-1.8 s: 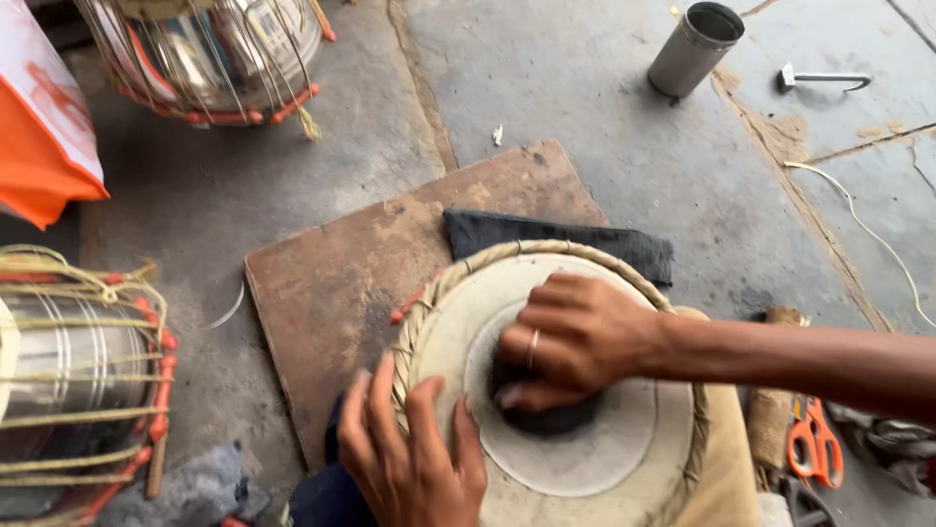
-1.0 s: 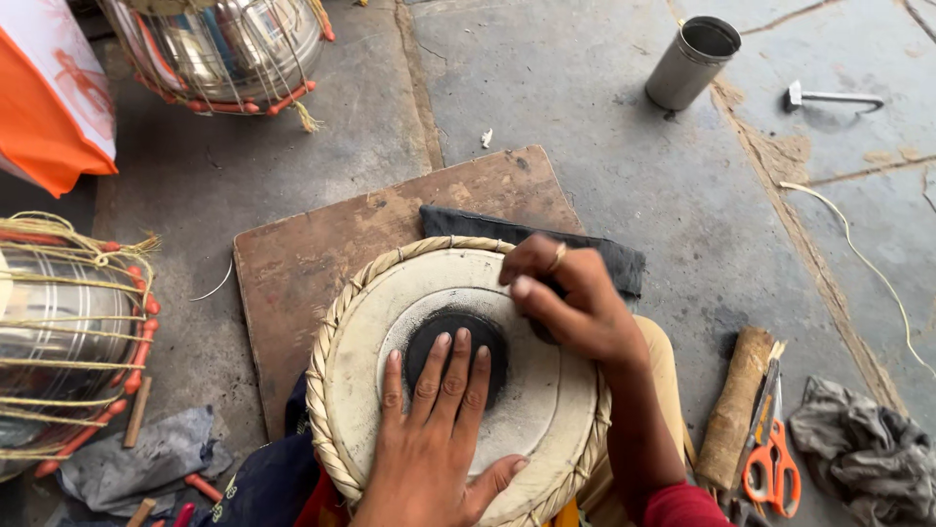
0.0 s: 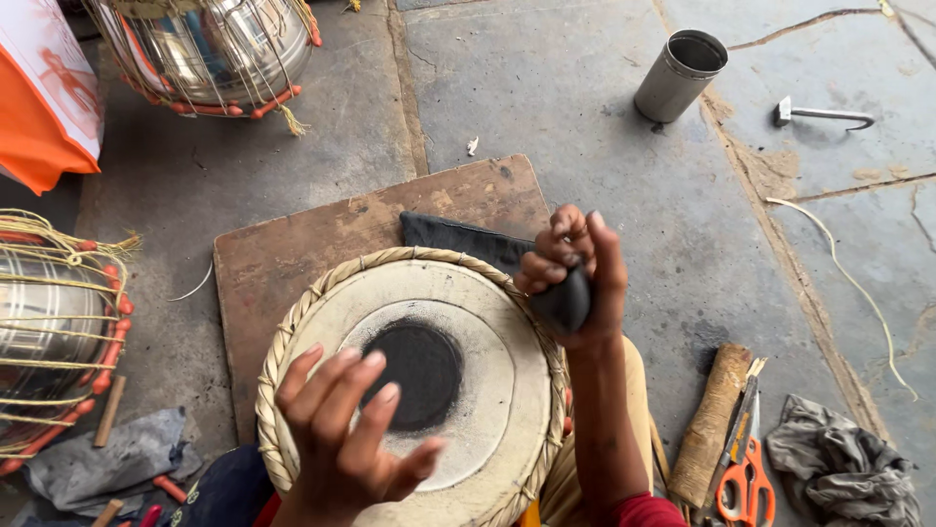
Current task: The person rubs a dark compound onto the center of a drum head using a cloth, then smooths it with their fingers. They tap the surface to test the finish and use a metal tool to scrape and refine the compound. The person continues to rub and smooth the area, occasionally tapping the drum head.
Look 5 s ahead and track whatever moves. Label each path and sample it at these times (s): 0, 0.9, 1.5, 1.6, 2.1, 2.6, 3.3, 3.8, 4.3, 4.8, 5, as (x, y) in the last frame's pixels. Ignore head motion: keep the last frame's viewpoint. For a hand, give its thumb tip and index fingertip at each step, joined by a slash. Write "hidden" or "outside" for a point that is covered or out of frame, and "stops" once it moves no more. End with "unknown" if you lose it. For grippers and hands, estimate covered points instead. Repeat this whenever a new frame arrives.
tabla drum with black center: (414, 388) (417, 396) (397, 461) (407, 464) (408, 468) (399, 456) (405, 458) (409, 448) (412, 456) (416, 449) (420, 444)
smooth black polishing stone: (560, 302) hidden hidden hidden hidden hidden hidden hidden hidden outside outside
left hand: (452, 426)/(412, 367) (404, 272)/(379, 262) (384, 365)/(327, 333) (401, 374)/(338, 337) (407, 376)/(340, 341) (385, 358)/(326, 326) (402, 359)/(336, 329) (408, 349)/(342, 319) (412, 352)/(346, 324) (414, 346)/(350, 315) (420, 343)/(354, 311)
right hand: (595, 218)/(565, 236) (595, 440)/(601, 449) (526, 523)/outside outside outside outside outside outside/(487, 519) outside/(528, 521) outside/(482, 514) (604, 497)/(575, 452)

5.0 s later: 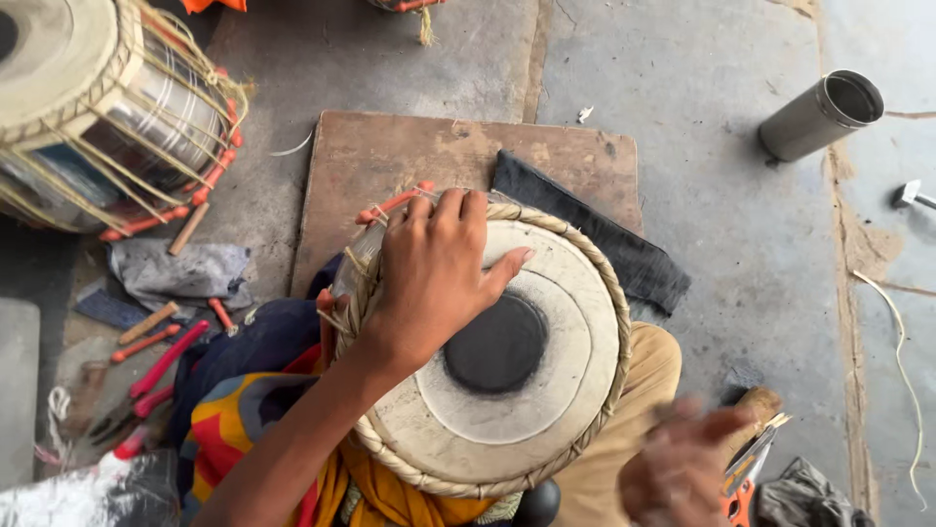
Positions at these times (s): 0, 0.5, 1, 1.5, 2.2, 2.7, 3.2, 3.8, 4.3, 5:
tabla drum with black center: (490, 346) (491, 323) (473, 306) (494, 286) (496, 284) (498, 284) (496, 284) hidden hidden hidden
left hand: (522, 259)/(472, 207) (530, 241)/(473, 165) (566, 309)/(585, 210) (601, 441)/(585, 313) (534, 318)/(491, 252) (542, 335)/(484, 257) (561, 379)/(558, 296) (548, 374)/(501, 293) (572, 301)/(534, 228) (558, 287)/(524, 225)
right hand: (649, 450)/(640, 400) (606, 213)/(556, 197) (618, 237)/(612, 252) (628, 210)/(603, 208) (626, 223)/(588, 191) stops

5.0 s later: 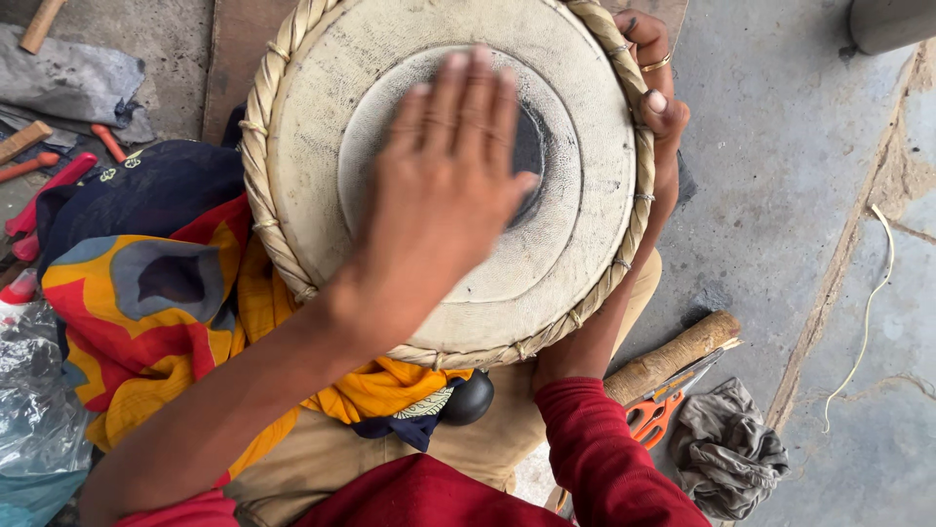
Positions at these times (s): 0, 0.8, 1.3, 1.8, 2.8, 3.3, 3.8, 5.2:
dark cloth strip: hidden hidden hidden hidden hidden hidden (665, 197) (677, 119)
left hand: (536, 180)/(506, 80) (513, 248)/(491, 134) (531, 420)/(538, 272) (535, 358)/(538, 224) (460, 319)/(448, 238) (498, 397)/(517, 338) (494, 398)/(524, 342) (508, 443)/(526, 383)

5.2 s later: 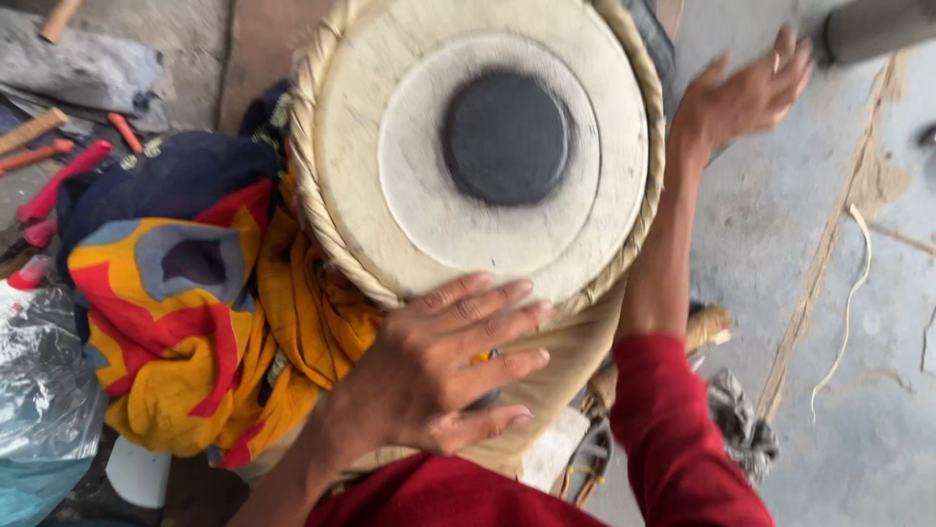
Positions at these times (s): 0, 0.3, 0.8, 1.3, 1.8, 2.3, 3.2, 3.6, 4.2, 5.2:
right hand: (728, 40)/(783, 21) (604, 141)/(591, 122) (601, 128)/(574, 120) (605, 130)/(571, 125) (614, 121)/(573, 120) (624, 113)/(579, 120) (647, 116)/(596, 111) (664, 102)/(605, 87) (671, 100)/(608, 77) (621, 120)/(582, 109)

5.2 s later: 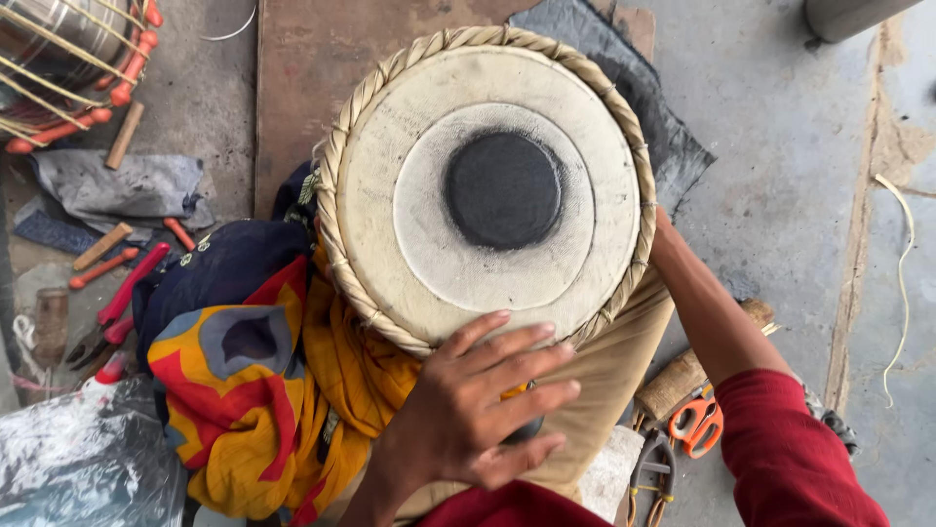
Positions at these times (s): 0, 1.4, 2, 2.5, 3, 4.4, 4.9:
tabla drum with black center: (487, 193) (504, 206) (501, 205) (502, 205) (500, 203) (502, 208) (506, 208)
left hand: (558, 439)/(569, 392) (400, 186)/(382, 96) (396, 189)/(383, 102) (396, 186)/(384, 103) (391, 185)/(385, 110) (361, 164)/(386, 154) (361, 166)/(387, 164)
right hand: (615, 142)/(577, 138) (533, 285)/(491, 240) (569, 294)/(593, 176) (501, 344)/(506, 236) (570, 259)/(555, 229) (527, 241)/(497, 196) (526, 309)/(502, 270)

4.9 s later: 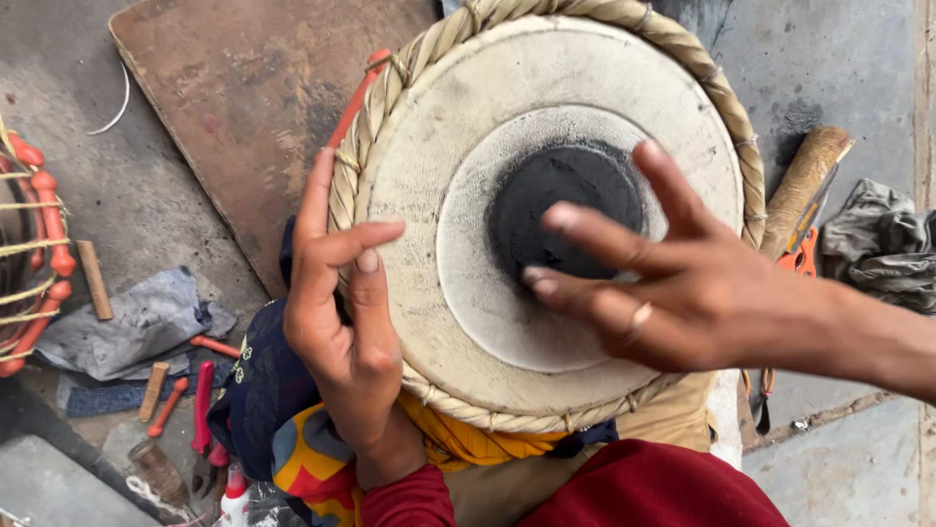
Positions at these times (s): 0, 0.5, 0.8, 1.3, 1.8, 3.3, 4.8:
tabla drum with black center: (548, 217) (550, 215) (541, 219) (549, 212) (555, 213) (565, 229) (556, 202)
left hand: (363, 250)/(389, 230) (368, 269)/(400, 282) (368, 280)/(398, 286) (383, 288)/(406, 296) (389, 301)/(409, 305) (397, 315)/(422, 323) (398, 216)/(315, 110)
right hand: (605, 299)/(567, 279) (634, 312)/(598, 271) (593, 236)/(547, 200) (587, 235)/(555, 172) (572, 274)/(536, 250) (564, 284)/(526, 252) (620, 287)/(570, 264)

